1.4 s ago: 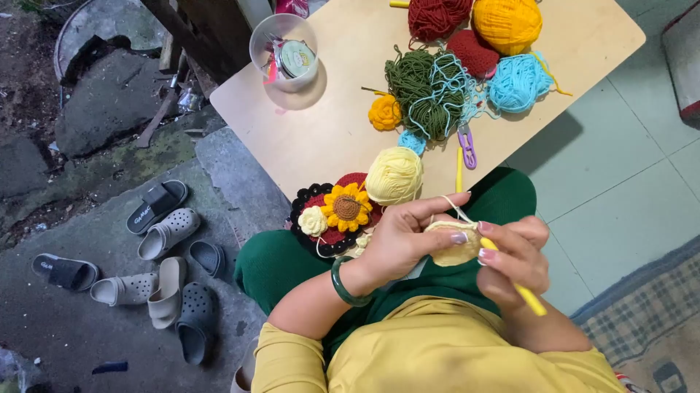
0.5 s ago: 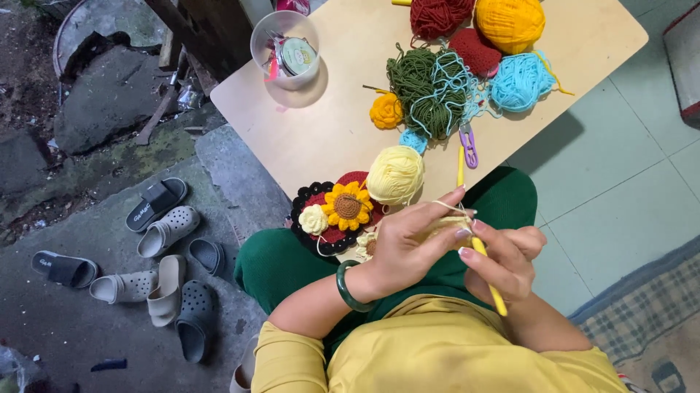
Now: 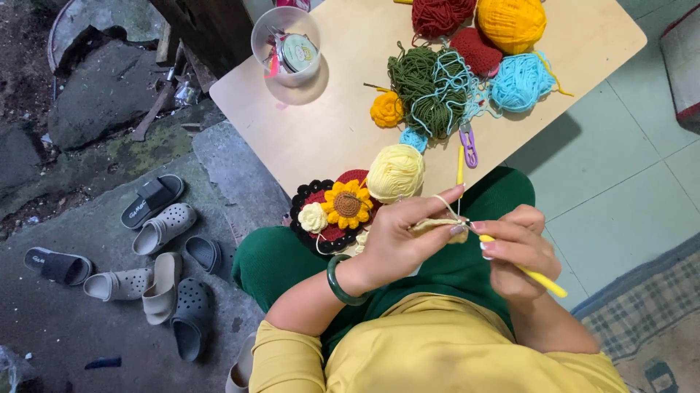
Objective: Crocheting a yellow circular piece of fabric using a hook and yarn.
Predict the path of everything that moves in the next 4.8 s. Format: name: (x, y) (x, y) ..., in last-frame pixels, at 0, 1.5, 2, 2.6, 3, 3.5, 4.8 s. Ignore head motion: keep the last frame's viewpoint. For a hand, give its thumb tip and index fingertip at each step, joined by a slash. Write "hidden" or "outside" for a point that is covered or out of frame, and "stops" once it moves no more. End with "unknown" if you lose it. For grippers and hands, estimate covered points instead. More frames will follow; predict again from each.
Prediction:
yellow-handled crochet hook: (514, 260) (528, 240) (540, 234) (546, 235) (544, 244) (511, 268) (496, 261)
left hand: (461, 230)/(460, 189) (461, 234)/(463, 193) (456, 234)/(463, 199) (452, 233)/(462, 216) (448, 227)/(461, 204) (452, 217)/(457, 201) (460, 224)/(454, 183)
right hand: (492, 243)/(479, 253) (504, 238)/(497, 240) (517, 235)/(514, 237) (523, 235)/(515, 234) (512, 239)/(509, 237) (481, 248)/(478, 250) (488, 245)/(472, 245)

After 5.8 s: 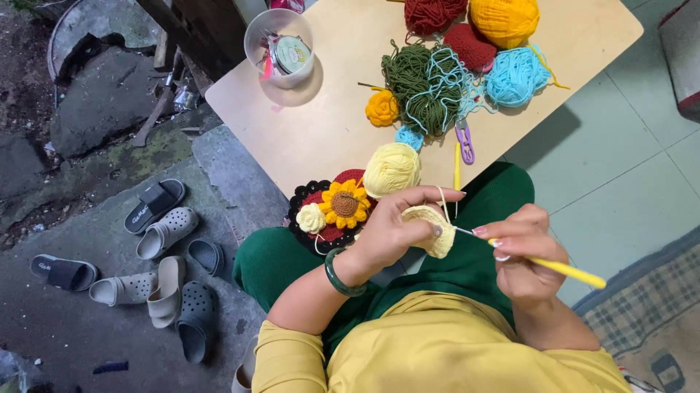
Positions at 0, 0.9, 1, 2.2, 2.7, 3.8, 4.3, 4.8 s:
yellow-handled crochet hook: (529, 257) (499, 264) (512, 256) (537, 236) (548, 233) (496, 263) (536, 250) (527, 258)
pale yellow crocheted circle: (432, 229) (439, 230) (437, 229) (446, 233) (441, 234) (446, 221) (438, 224) (432, 221)
left hand: (437, 229)/(454, 191) (463, 238)/(455, 180) (457, 234)/(449, 175) (459, 231)/(463, 191) (452, 230)/(461, 197) (461, 228)/(455, 180) (449, 223)/(449, 181) (443, 216)/(448, 185)
right hand: (500, 246)/(494, 251) (484, 260)/(468, 262) (496, 249)/(482, 253) (521, 235)/(515, 237) (524, 234)/(519, 232) (480, 248)/(470, 252) (522, 246)/(511, 245) (505, 250)/(496, 253)

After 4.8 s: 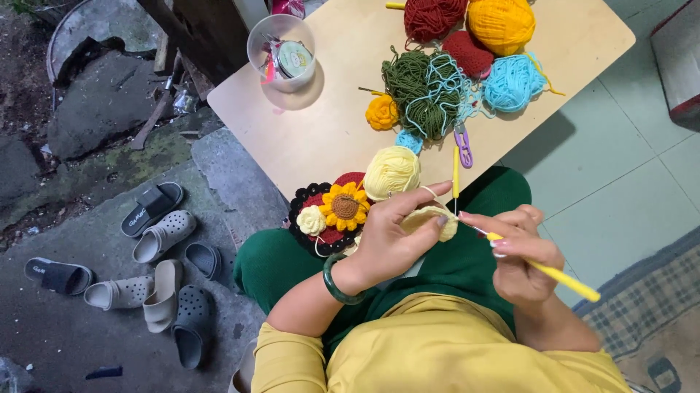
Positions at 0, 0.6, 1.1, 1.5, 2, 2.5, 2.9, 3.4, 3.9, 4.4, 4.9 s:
yellow-handled crochet hook: (526, 258) (482, 261) (526, 252) (521, 235) (536, 231) (546, 233) (511, 266) (531, 249) (517, 243) (511, 250) (530, 233)
pale yellow crocheted circle: (433, 222) (445, 229) (431, 229) (442, 233) (441, 235) (439, 236) (438, 220) (446, 232) (443, 225) (438, 227) (432, 232)
left hand: (443, 217)/(449, 186) (466, 236)/(463, 191) (450, 237)/(449, 183) (458, 241)/(460, 193) (455, 230)/(461, 193) (449, 231)/(462, 202) (449, 222)/(450, 185) (451, 229)/(452, 183) (455, 222)/(459, 184) (456, 227)/(451, 180) (448, 236)/(461, 204)
right hand: (505, 251)/(495, 253) (466, 254)/(456, 258) (507, 247)/(499, 257) (505, 236)/(502, 235) (519, 231)/(516, 233) (521, 232)/(518, 233) (485, 249)/(483, 249) (518, 247)/(506, 244) (503, 238)/(490, 243) (497, 243)/(478, 251) (519, 237)/(515, 236)

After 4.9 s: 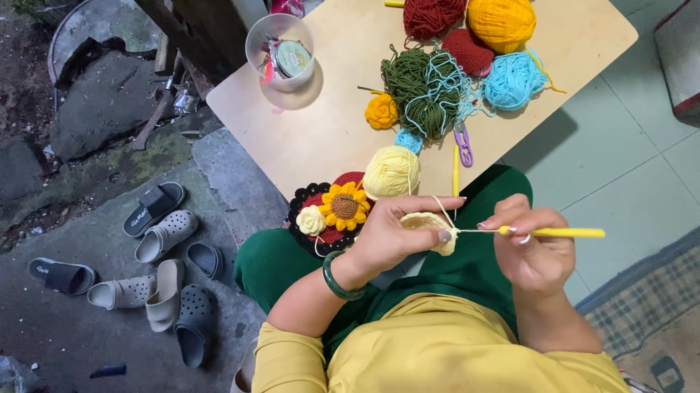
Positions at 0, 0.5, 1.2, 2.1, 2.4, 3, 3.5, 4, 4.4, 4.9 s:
yellow-handled crochet hook: (530, 231) (527, 236) (544, 236) (517, 264) (544, 251) (501, 273) (534, 238) (533, 241) (542, 234) (547, 244)
pale yellow crocheted circle: (431, 231) (438, 231) (437, 234) (450, 243) (442, 232) (445, 239) (432, 235) (441, 237) stops
left hand: (447, 235)/(461, 202) (454, 224)/(457, 190) (446, 228)/(457, 203) (460, 237)/(462, 194) (453, 227)/(461, 199) (465, 242)/(461, 196) (451, 244)/(458, 203) (451, 230)/(459, 201) (449, 233)/(459, 207) (446, 234)/(458, 208)
right hand: (520, 236)/(515, 235) (510, 234)/(498, 236) (518, 236)/(509, 237) (495, 265)/(480, 259) (526, 250)/(513, 250) (480, 268)/(467, 269) (521, 240)/(516, 242) (513, 240)/(507, 239) (521, 235)/(512, 238) (521, 243)/(511, 244)

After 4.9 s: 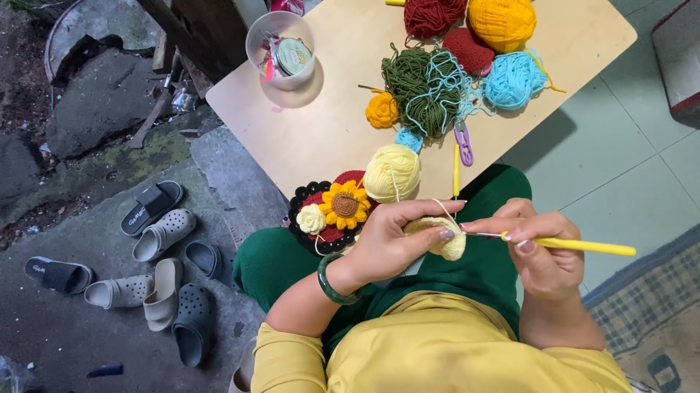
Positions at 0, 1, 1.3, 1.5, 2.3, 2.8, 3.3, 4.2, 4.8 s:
yellow-handled crochet hook: (549, 242) (528, 261) (546, 246) (541, 239) (516, 251) (520, 235) (537, 233) (499, 262) (543, 252)
pale yellow crocheted circle: (439, 237) (448, 236) (442, 234) (443, 234) (432, 229) (436, 233) (441, 234) (448, 222) (446, 237)
left hand: (448, 232)/(460, 207) (456, 232)/(456, 191) (451, 226)/(461, 198) (453, 227)/(465, 200) (452, 234)/(447, 176) (455, 241)/(463, 189) (451, 230)/(459, 188) (455, 222)/(451, 177) (454, 231)/(456, 181)
right hand: (523, 242)/(513, 242) (506, 254)/(493, 256) (525, 242)/(517, 238) (522, 239)/(511, 235) (502, 241)/(491, 255) (505, 238)/(502, 237) (520, 231)/(511, 236) (482, 247)/(472, 249) (529, 248)/(513, 249)

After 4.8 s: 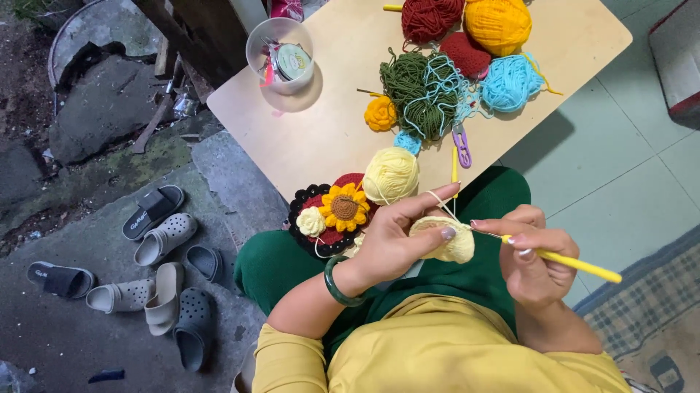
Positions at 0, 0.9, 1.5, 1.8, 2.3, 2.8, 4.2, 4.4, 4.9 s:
yellow-handled crochet hook: (540, 252) (490, 273) (531, 237) (523, 231) (537, 236) (544, 237) (518, 261) (514, 262) (496, 266)
pale yellow crocheted circle: (444, 238) (443, 236) (431, 236) (437, 234) (438, 237) (438, 239) (438, 226) stops
left hand: (452, 232)/(453, 183) (467, 247)/(463, 192) (452, 243)/(460, 192) (455, 237)/(457, 184) (449, 232)/(456, 191) (445, 230)/(456, 197) (446, 219)/(456, 191) (447, 219)/(458, 191) (448, 219)/(445, 179)
right hand: (526, 248)/(510, 250) (469, 261)/(462, 271) (520, 242)/(511, 238) (513, 234)/(504, 231) (526, 238)/(514, 242) (526, 238)/(514, 242) (489, 245)/(480, 245) (487, 245)/(478, 246) (484, 251)/(466, 251)

